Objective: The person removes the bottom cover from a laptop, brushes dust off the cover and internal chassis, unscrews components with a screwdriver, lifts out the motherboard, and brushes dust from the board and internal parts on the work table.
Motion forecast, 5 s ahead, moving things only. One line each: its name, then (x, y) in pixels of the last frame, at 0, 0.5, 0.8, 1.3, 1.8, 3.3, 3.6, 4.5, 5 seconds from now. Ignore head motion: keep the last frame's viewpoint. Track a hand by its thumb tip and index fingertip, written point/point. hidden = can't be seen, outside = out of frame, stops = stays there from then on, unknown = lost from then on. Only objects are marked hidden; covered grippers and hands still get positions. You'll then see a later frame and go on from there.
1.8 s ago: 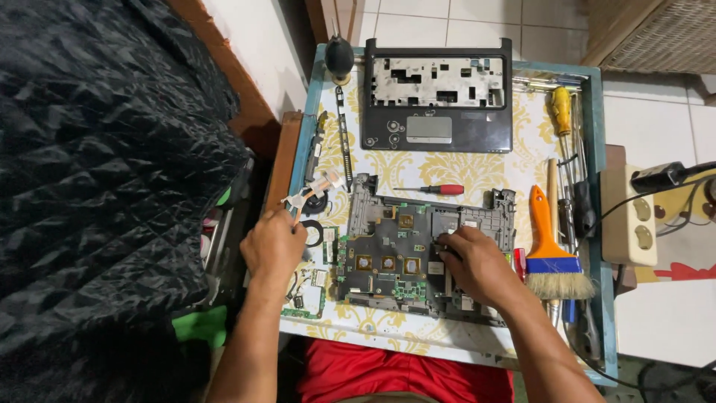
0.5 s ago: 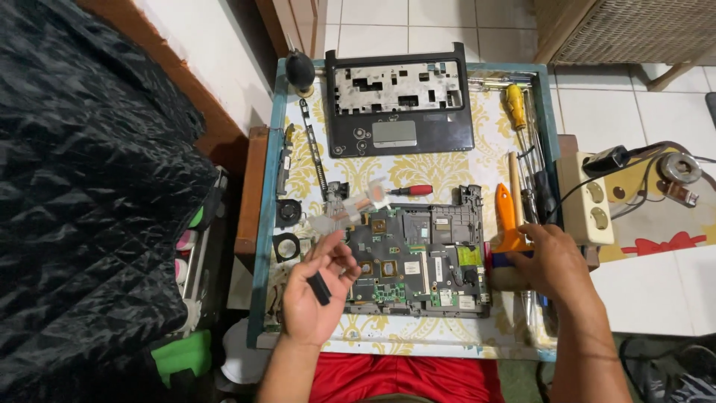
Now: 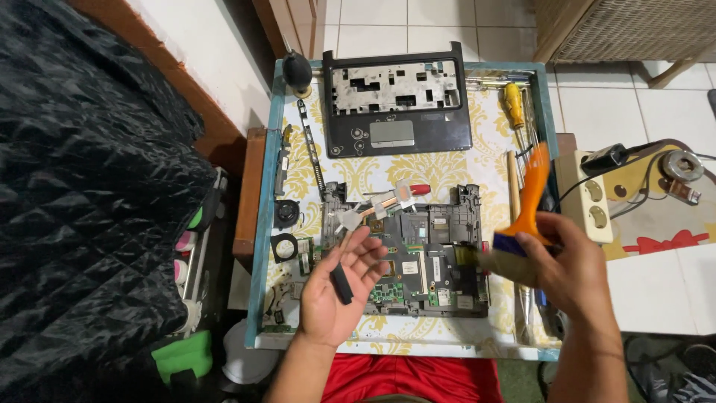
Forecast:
laptop heatsink with copper heat pipe: (356, 218) (379, 225) (382, 227) (391, 234) (387, 241) (380, 264) (381, 270) (389, 284) (393, 287)
orange-handled paintbrush: (524, 226) (426, 296) (429, 291) (438, 292) (451, 294) (461, 294) (490, 281) (501, 280) (471, 293)
left hand: (337, 252)/(369, 229) (362, 257)/(395, 240) (363, 258)/(398, 239) (357, 264)/(402, 243) (367, 277)/(392, 245) (380, 312)/(393, 252) (385, 316)/(392, 250) (400, 322)/(406, 263) (395, 321)/(407, 267)
right hand: (517, 247)/(525, 225) (416, 316)/(413, 291) (412, 312)/(407, 292) (408, 304)/(410, 282) (419, 305)/(427, 280) (435, 307)/(433, 286) (458, 287)/(460, 265) (463, 280)/(470, 257) (444, 299)/(439, 278)

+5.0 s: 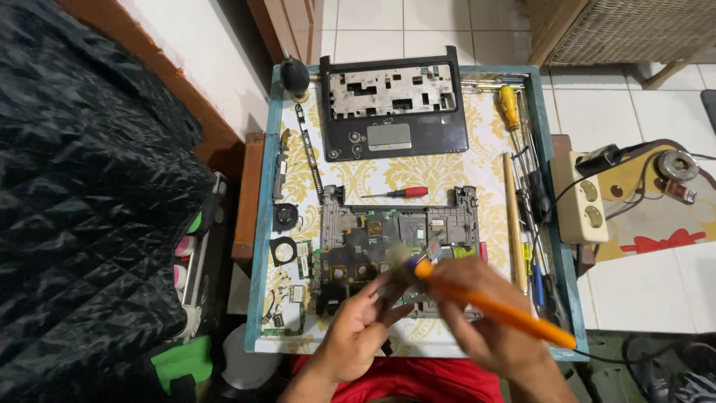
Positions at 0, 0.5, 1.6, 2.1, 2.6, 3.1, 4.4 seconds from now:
orange-handled paintbrush: (465, 294) (489, 292) (530, 273) (546, 274) (534, 279) (476, 295) (432, 308)
left hand: (391, 324)/(403, 270) (375, 324)/(388, 264) (382, 329)/(399, 277) (372, 319)/(386, 268) (382, 323)/(401, 301) (386, 343)/(403, 287) (385, 324)/(381, 263)
right hand: (440, 301)/(435, 280) (463, 298)/(465, 275) (491, 275)/(500, 252) (513, 288)/(521, 263) (496, 288)/(503, 263) (449, 299)/(447, 282) (426, 321)/(408, 303)

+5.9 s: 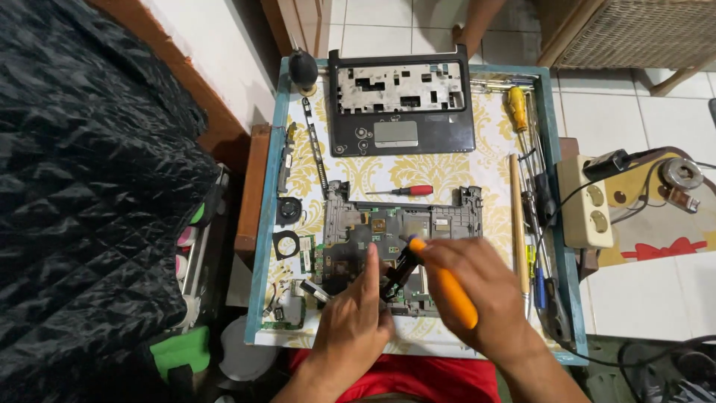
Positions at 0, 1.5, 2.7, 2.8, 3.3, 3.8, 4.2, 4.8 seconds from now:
laptop heatsink with copper heat pipe: (392, 282) (358, 259) (361, 257) (359, 257) (361, 269) (356, 264) (340, 255) (384, 285)
orange-handled paintbrush: (441, 276) (428, 327) (426, 339) (388, 349) (433, 333) (408, 325) (437, 320) (509, 241)
left hand: (377, 313)/(370, 250) (346, 249)/(361, 237) (353, 259)/(357, 232) (349, 258)/(353, 228) (367, 272)/(367, 244) (344, 268)/(348, 244) (309, 246)/(314, 219) (380, 271)/(390, 256)
right hand: (425, 282)/(417, 261) (405, 322)/(401, 318) (403, 341)/(390, 318) (400, 359)/(381, 335) (404, 326)/(403, 311) (415, 346)/(405, 333) (435, 338)/(427, 318) (515, 257)/(521, 234)

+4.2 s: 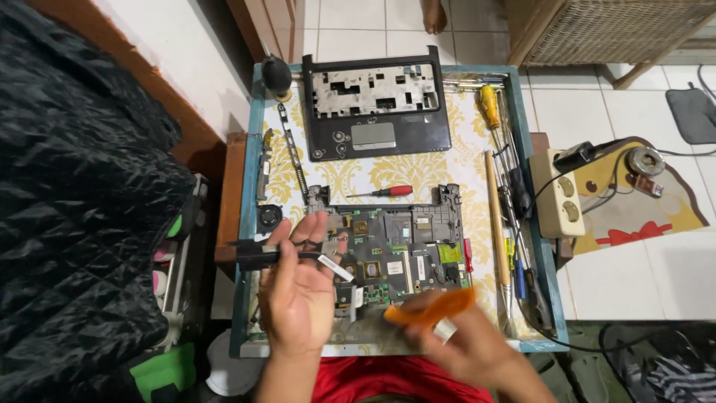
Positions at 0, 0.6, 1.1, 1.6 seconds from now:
laptop heatsink with copper heat pipe: (318, 256) (367, 284) (382, 296) (389, 298)
orange-handled paintbrush: (418, 316) (488, 232) stops
left hand: (286, 249)/(290, 222) (361, 270)/(371, 254) (391, 316)/(390, 304) (382, 320)/(381, 270)
right hand: (418, 333)/(410, 314) (494, 247)/(499, 224) (433, 283)/(430, 264) (419, 295)/(412, 291)

